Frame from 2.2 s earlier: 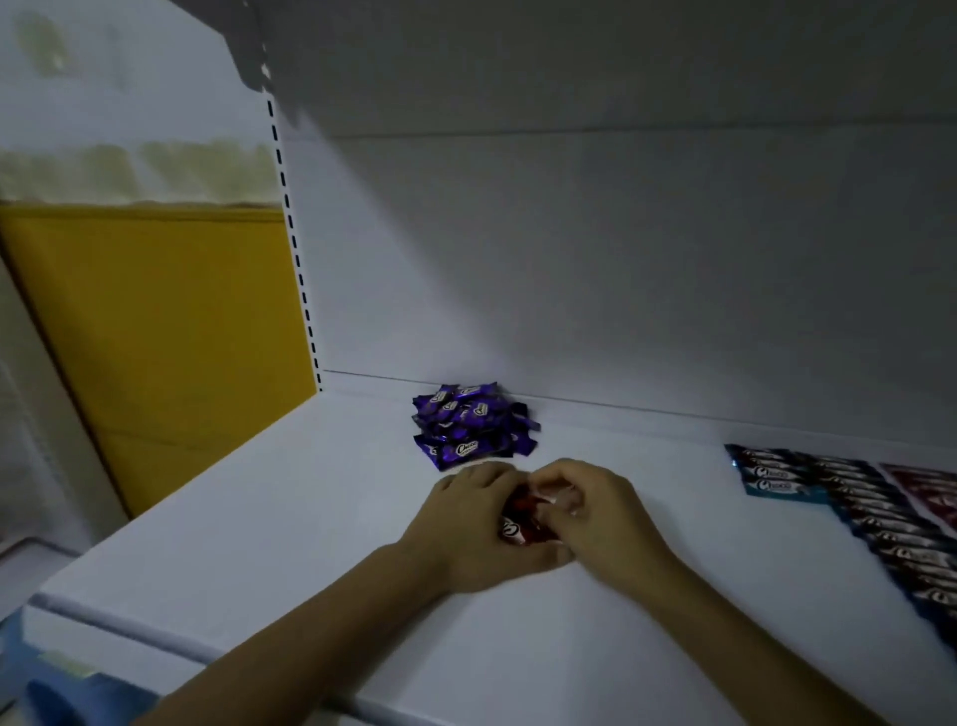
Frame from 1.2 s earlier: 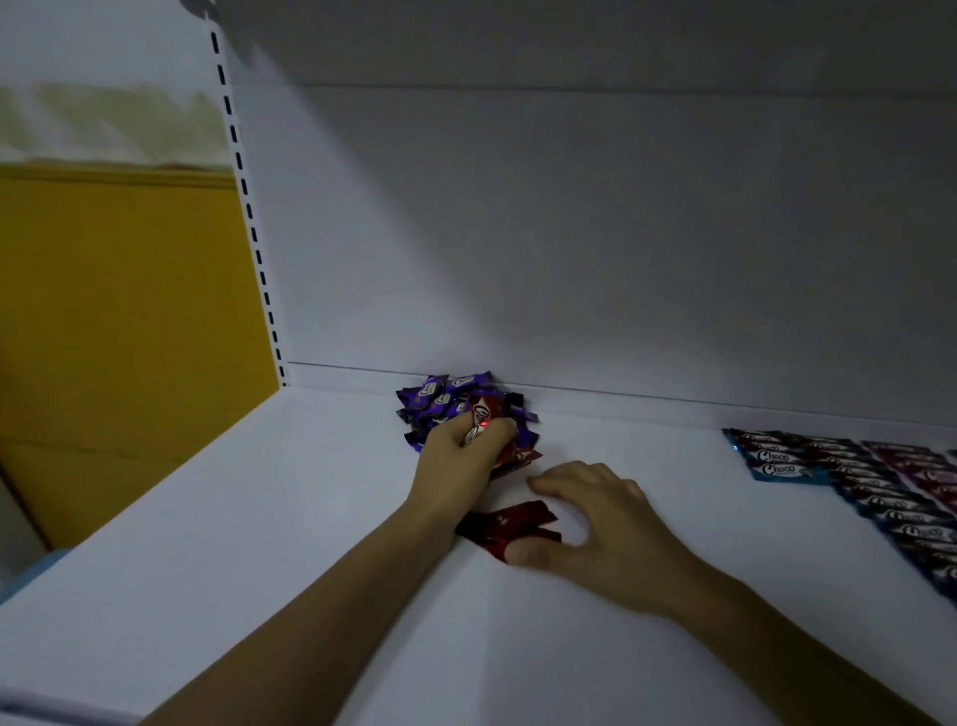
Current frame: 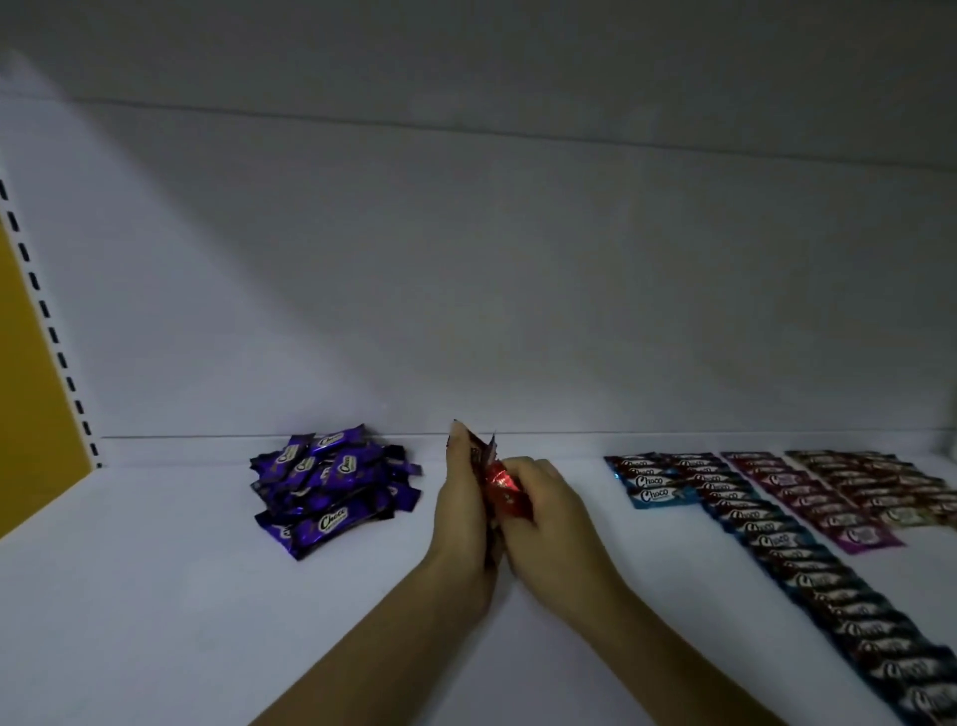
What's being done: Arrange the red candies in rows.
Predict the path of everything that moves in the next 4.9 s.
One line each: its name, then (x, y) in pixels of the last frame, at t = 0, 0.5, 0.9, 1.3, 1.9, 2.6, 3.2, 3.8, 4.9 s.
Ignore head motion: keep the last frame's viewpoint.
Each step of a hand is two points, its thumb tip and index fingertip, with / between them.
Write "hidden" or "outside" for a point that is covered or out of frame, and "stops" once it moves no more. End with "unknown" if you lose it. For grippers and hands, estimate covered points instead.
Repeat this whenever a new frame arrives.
bunch of red candies: (484, 472) (467, 466) (444, 470) (445, 467) (448, 465) (452, 461) (435, 450) (461, 453) (467, 452)
red Choco candy: (552, 468) (574, 456) (600, 467) (575, 504) (565, 483) hidden hidden (568, 458) (568, 458)
red Choco candy: (507, 491) (531, 506) (501, 503) (503, 507) (508, 508) (512, 508) (547, 487) (555, 517) (566, 463)
left hand: (478, 421)/(528, 461) (499, 458)/(514, 467) (471, 446)/(485, 456) (470, 447)/(484, 456) (474, 448)/(482, 452) (478, 446)/(486, 447) (457, 441)/(465, 441) (479, 447)/(491, 454) (484, 447)/(503, 462)
right hand: (487, 484)/(479, 474) (534, 460)/(509, 454) (593, 425)/(553, 471) (565, 481)/(551, 493) (514, 515)/(535, 488) (535, 449)/(532, 442) (563, 464)/(551, 466) (563, 498)/(554, 483) (586, 454)/(559, 437)

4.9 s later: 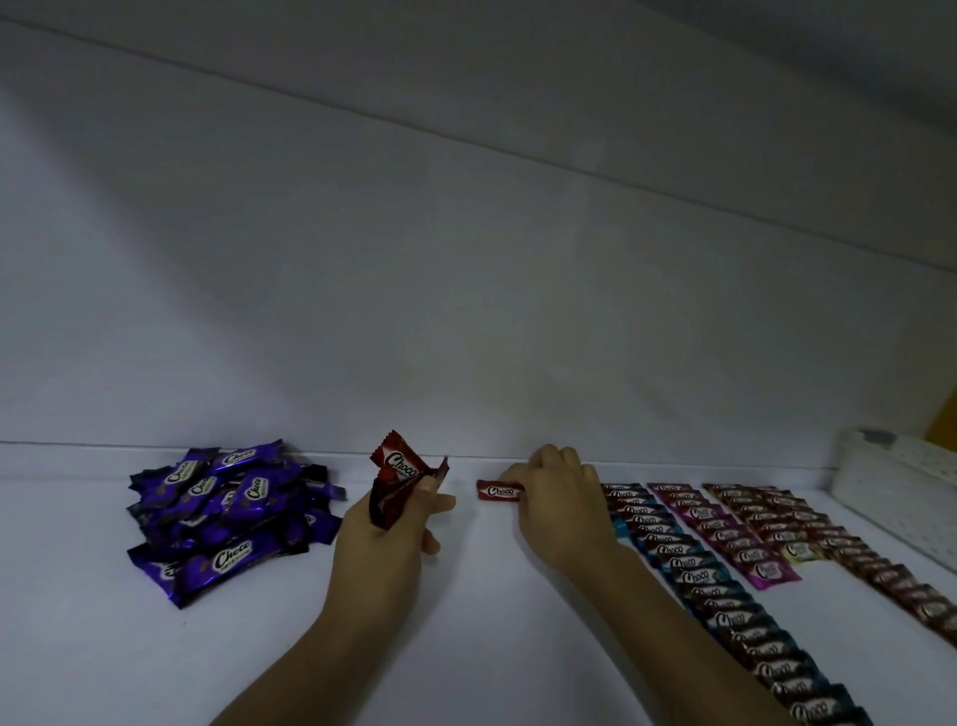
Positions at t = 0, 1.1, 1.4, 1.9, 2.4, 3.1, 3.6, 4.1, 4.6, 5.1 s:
bunch of red candies: (401, 479) (402, 479) (399, 485) (412, 492) (426, 499) (429, 500) (420, 503) (416, 498) (423, 504) (428, 510)
red Choco candy: hidden hidden (456, 499) (475, 511) (516, 499) (505, 508) (508, 506) stops
red Choco candy: hidden hidden hidden hidden hidden (437, 467) (471, 476) (540, 491) (512, 517) hidden
left hand: (420, 475)/(439, 491) (429, 477)/(442, 484) (444, 476)/(454, 483) (448, 497)/(454, 508) (454, 492)/(462, 507) (459, 496)/(461, 488) (455, 485)/(467, 526) (449, 486)/(442, 481) (457, 492)/(459, 504) (472, 505)/(476, 507)
right hand: (524, 483)/(497, 462) (515, 492)/(487, 472) (466, 481)/(463, 477) (484, 491)/(479, 463) (531, 487)/(518, 487) (511, 485)/(502, 479) (467, 470)/(473, 491) (530, 482)/(533, 473) (508, 493)/(500, 487) (477, 464)/(457, 483)

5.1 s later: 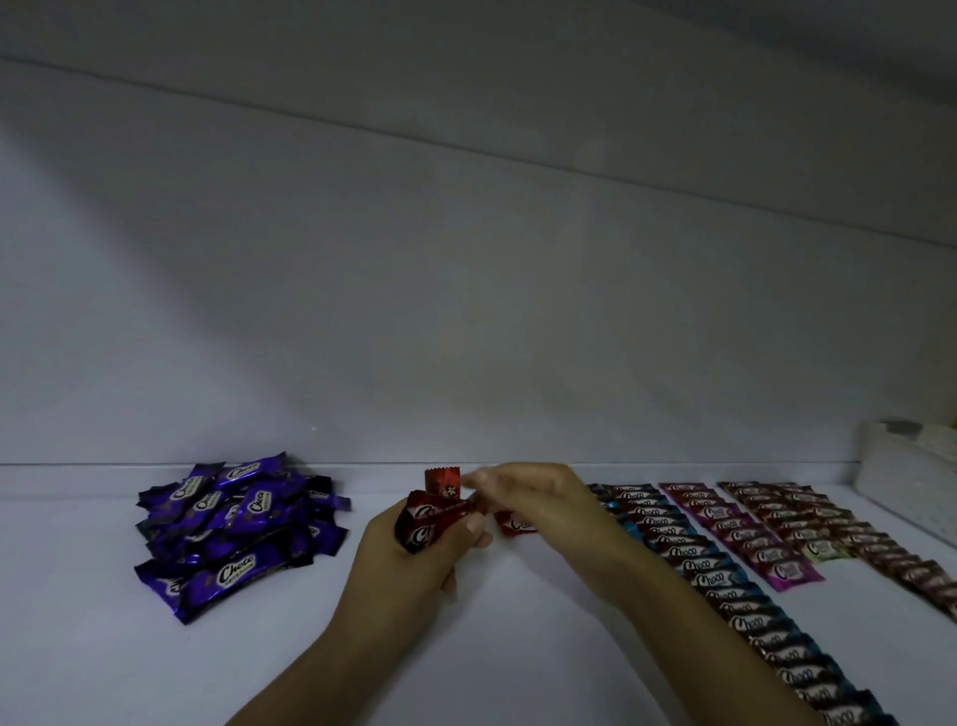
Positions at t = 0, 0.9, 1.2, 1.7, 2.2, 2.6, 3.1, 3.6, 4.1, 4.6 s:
bunch of red candies: (429, 518) (436, 507) (436, 509) (435, 509) (439, 526) (436, 525) (422, 518) (415, 520) (396, 520) (417, 526)
red Choco candy: (444, 484) (487, 518) (535, 508) (525, 534) stops
red Choco candy: hidden hidden hidden hidden (467, 471) (535, 540) (538, 548) stops
red Choco candy: hidden hidden hidden hidden hidden hidden hidden (457, 515) (473, 495) (556, 553)
left hand: (474, 512)/(477, 514) (455, 499)/(479, 533) (459, 493)/(480, 524) (455, 496)/(478, 527) (477, 503)/(495, 536) (471, 505)/(490, 530) (452, 484)/(485, 503) (458, 479)/(493, 530) (446, 502)/(460, 517) (456, 516)/(469, 497)
right hand: (476, 471)/(458, 490) (484, 502)/(472, 486) (537, 495)/(534, 500) (522, 510)/(514, 505) (486, 472)/(472, 485) (536, 526)/(534, 523) (527, 517)/(537, 509) (467, 509)/(457, 499) (488, 487)/(475, 484) (550, 540)/(545, 528)

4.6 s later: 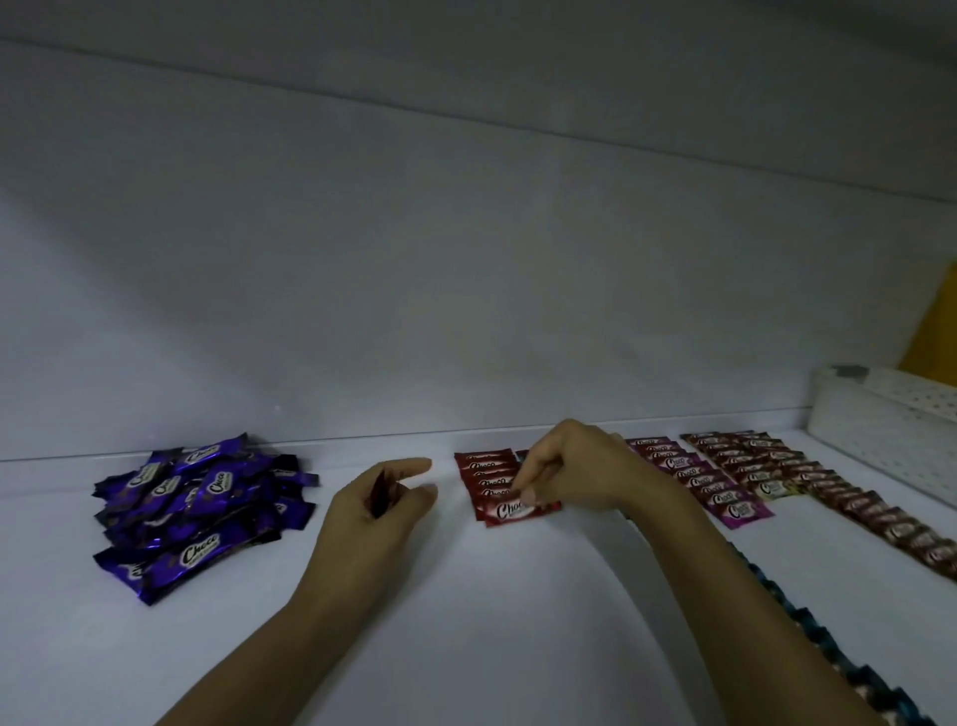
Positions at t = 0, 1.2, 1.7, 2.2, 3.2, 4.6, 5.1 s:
bunch of red candies: (380, 494) (402, 513) (435, 555) (402, 501) (382, 495) hidden hidden
red Choco candy: (519, 509) (505, 525) stops
red Choco candy: hidden (456, 474) (466, 492) (526, 533) (514, 533) stops
red Choco candy: hidden hidden hidden hidden (441, 488) (525, 542) (519, 546)
red Choco candy: hidden hidden hidden hidden hidden (384, 502) (428, 528)
left hand: (419, 481)/(431, 462) (441, 487)/(463, 488) (428, 512)/(445, 498) (399, 492)/(415, 491) (407, 453)/(457, 466) (428, 473)/(424, 480) (407, 457)/(471, 451)
right hand: (514, 498)/(509, 487) (483, 457)/(461, 471) (457, 506)/(446, 489) (516, 518)/(506, 513) (467, 472)/(478, 478) (512, 518)/(513, 529) (449, 497)/(445, 508)

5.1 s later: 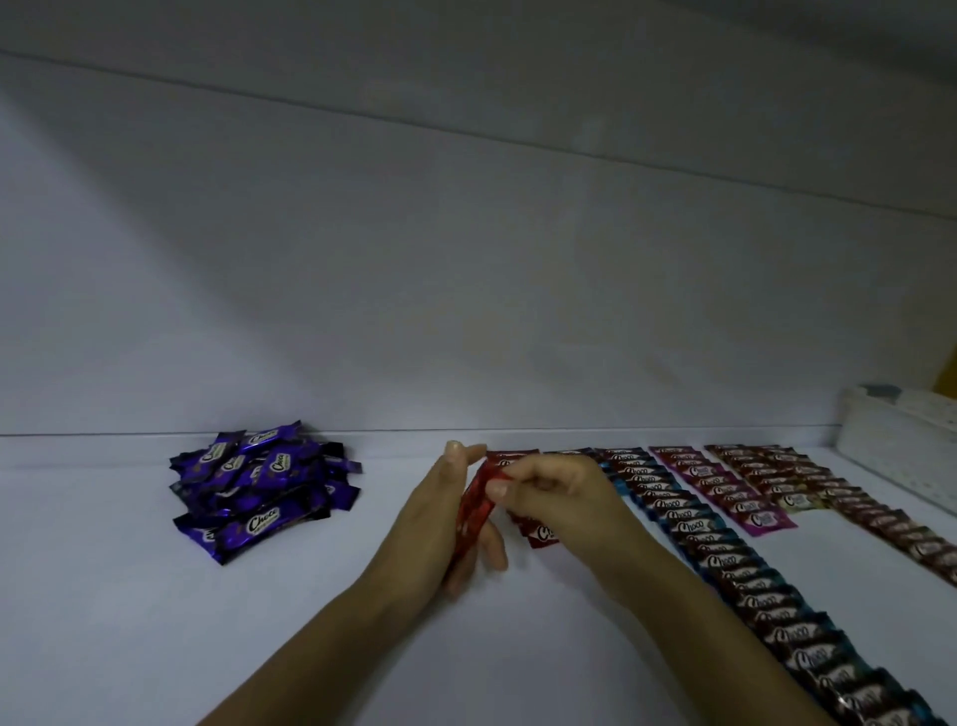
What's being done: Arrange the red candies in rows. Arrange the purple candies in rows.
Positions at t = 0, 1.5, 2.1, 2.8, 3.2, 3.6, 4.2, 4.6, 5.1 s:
red Choco candy: (476, 506) (562, 546) stops
pile of purple candies: (262, 486) (262, 486) (262, 486) (262, 486) (262, 486) (262, 486) (262, 486) (221, 506) (173, 506)
handful of purple candies: hidden hidden hidden hidden hidden hidden (282, 451) (169, 403) (117, 438)
left hand: (457, 444)/(509, 445) (514, 538)/(517, 493) (519, 548)/(538, 508) (518, 550)/(533, 514) (484, 520)/(482, 483) (325, 472)/(304, 409) (310, 452)/(294, 424) (202, 396)/(186, 399) (142, 422)/(120, 429)
right hand: (488, 485)/(485, 495) (541, 526)/(549, 524) (590, 519)/(589, 526) (594, 499)/(596, 519) (568, 464)/(563, 459) (384, 439)/(379, 437) (349, 448)/(345, 459) (255, 504)/(314, 440) (130, 559)/(261, 432)

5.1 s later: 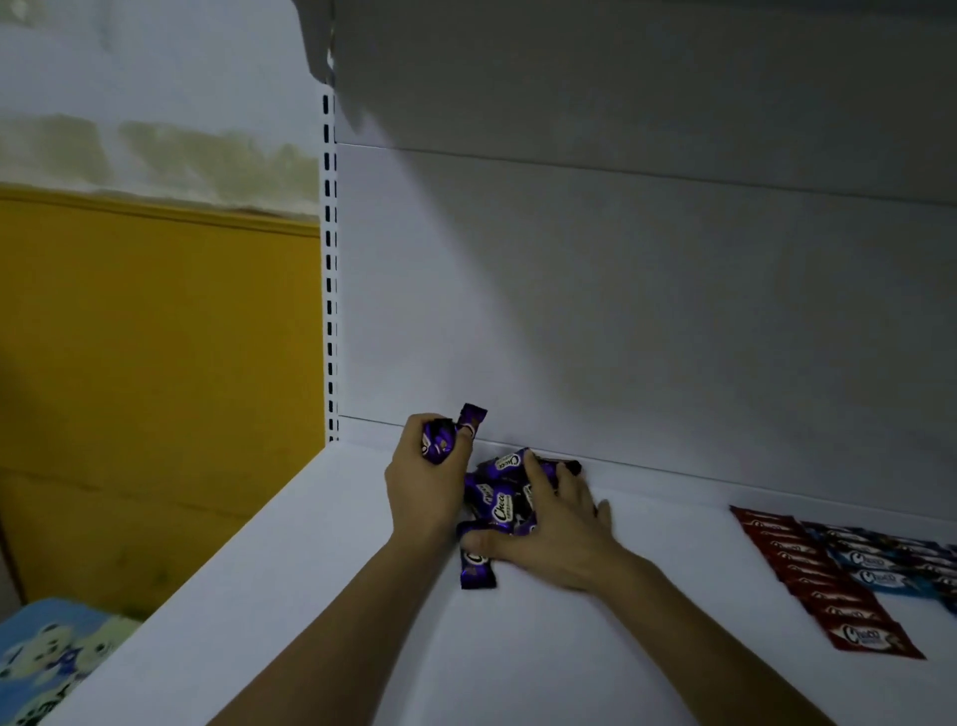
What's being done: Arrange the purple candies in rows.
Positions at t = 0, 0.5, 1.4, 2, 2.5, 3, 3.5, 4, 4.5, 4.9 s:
pile of purple candies: (505, 501) (492, 484) stops
handful of purple candies: (447, 436) (439, 421) (586, 530) (563, 517) (563, 512) (569, 518) (565, 504) (566, 505) (574, 523) (567, 517)
purple Choco candy: hidden hidden (634, 507) (696, 544) (656, 551) (679, 501) (736, 505) (736, 505) (736, 505) hidden
purple Choco candy: hidden hidden hidden hidden hidden hidden (592, 494) (625, 487) (616, 502) (659, 486)
left hand: (463, 425)/(451, 429) (465, 411)/(456, 407) (622, 521)/(622, 479) (597, 507)/(595, 474) (596, 507)/(595, 473) (597, 510)/(599, 474) (589, 483)/(582, 438) (594, 503)/(589, 453) (541, 538)/(620, 472) (553, 535)/(613, 464)
right hand: (466, 536)/(527, 447) (436, 506)/(509, 441) (630, 509)/(623, 506) (695, 536)/(696, 502) (633, 552)/(637, 535) (637, 518)/(670, 486) (596, 496)/(590, 516) (635, 490)/(630, 494) (629, 484)/(611, 497) (660, 489)/(674, 471)

